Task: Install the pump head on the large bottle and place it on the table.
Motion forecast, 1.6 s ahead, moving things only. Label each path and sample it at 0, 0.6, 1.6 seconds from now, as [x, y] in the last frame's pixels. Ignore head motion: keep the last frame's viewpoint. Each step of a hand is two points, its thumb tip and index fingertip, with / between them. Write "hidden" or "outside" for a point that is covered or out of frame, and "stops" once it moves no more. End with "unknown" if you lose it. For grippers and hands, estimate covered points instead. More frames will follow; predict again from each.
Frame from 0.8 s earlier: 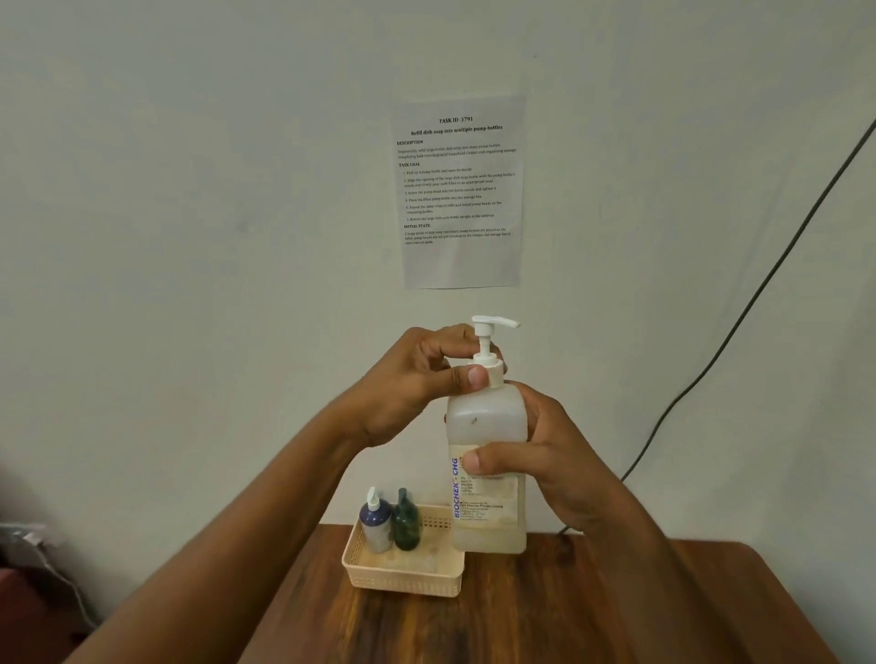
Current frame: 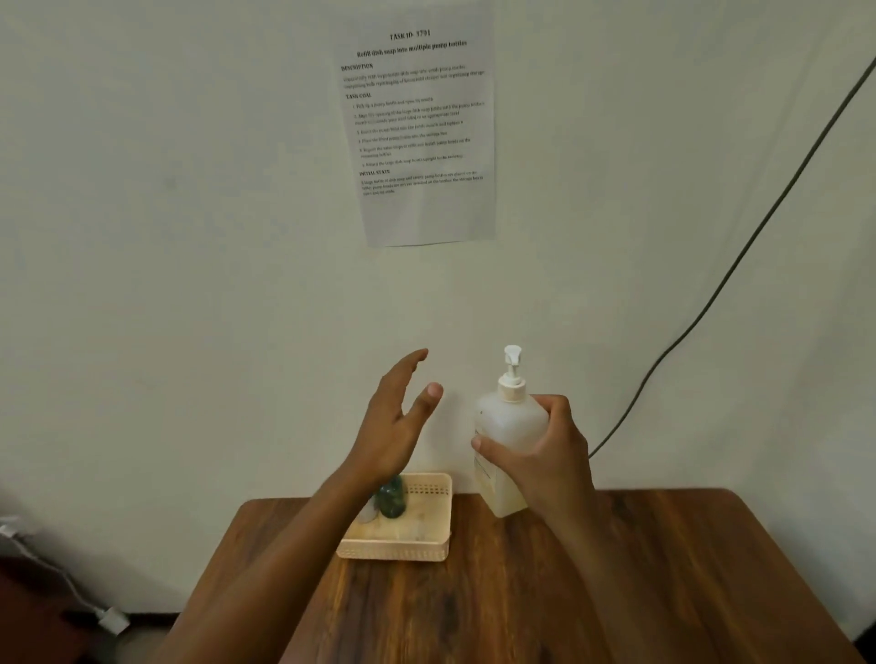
large translucent white pump bottle: [511, 441] [518, 446] [513, 473]
left hand: [437, 382]/[425, 347] [465, 431]/[440, 392] [469, 469]/[449, 438]
right hand: [473, 438]/[530, 394] [485, 447]/[537, 421] [488, 483]/[527, 469]

